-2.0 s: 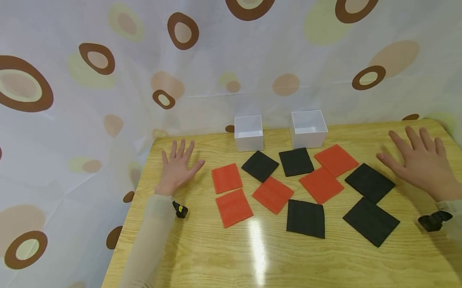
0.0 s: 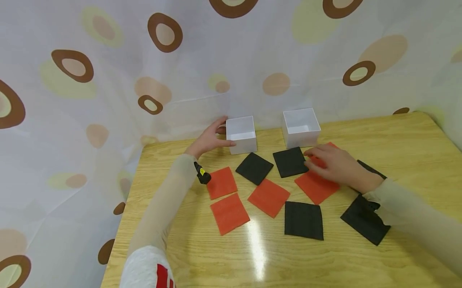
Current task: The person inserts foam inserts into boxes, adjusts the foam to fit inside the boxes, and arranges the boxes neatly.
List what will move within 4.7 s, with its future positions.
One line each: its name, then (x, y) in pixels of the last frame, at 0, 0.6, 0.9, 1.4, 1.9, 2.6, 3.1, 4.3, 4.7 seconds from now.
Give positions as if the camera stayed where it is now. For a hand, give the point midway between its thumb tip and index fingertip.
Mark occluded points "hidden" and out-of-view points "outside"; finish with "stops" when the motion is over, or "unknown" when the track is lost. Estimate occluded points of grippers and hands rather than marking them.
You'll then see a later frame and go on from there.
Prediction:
red foam square: (230, 214) (230, 214) (230, 214) (230, 214) (231, 217) (233, 219) (237, 219) (245, 224) (243, 220)
right hand: (308, 162) (267, 181) (252, 190) (240, 199) (242, 204) (246, 212) (249, 212) (256, 216) (255, 211)

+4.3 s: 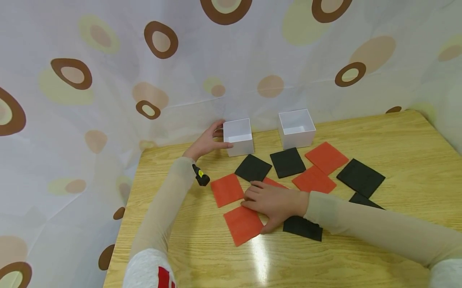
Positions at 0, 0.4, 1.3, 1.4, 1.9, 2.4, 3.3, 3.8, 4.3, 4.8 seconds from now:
red foam square: (243, 225) (242, 220) (256, 166) (256, 155) (250, 132) (240, 126) (238, 130) stops
right hand: (254, 216) (254, 211) (270, 163) (271, 153) (265, 132) (254, 126) (250, 129) (248, 132) (248, 134) (244, 134)

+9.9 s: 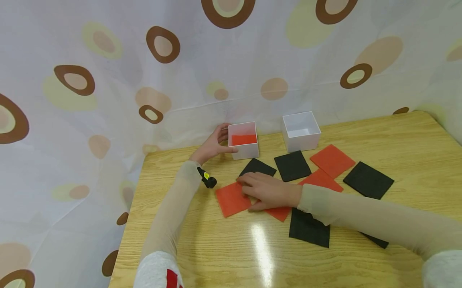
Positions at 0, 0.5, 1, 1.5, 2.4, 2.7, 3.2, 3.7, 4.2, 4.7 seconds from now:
red foam square: (234, 199) (237, 205) (237, 206) (238, 208) (240, 211) (240, 212) (242, 208) (248, 198) (250, 162) (247, 138)
right hand: (252, 201) (254, 205) (251, 205) (252, 206) (249, 207) (250, 207) (250, 207) (255, 197) (261, 164) (258, 141)

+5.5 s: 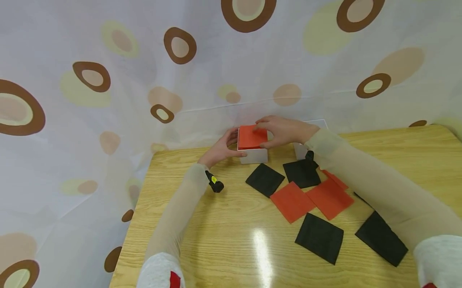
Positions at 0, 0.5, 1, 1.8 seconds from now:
right hand: (262, 139) (261, 141) (259, 141) (252, 145)

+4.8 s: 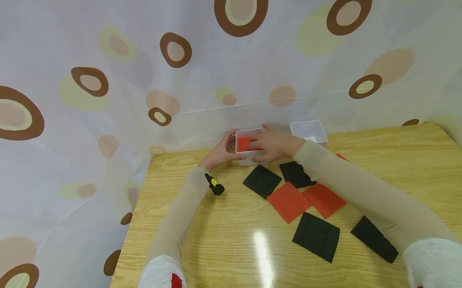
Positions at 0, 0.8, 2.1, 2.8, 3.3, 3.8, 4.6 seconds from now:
red foam square: (289, 202) (289, 202) (290, 202) (288, 204) (288, 207) (286, 191) (268, 158)
right hand: (255, 155) (279, 161) (298, 196) (295, 198) (296, 200) (295, 186) (279, 156)

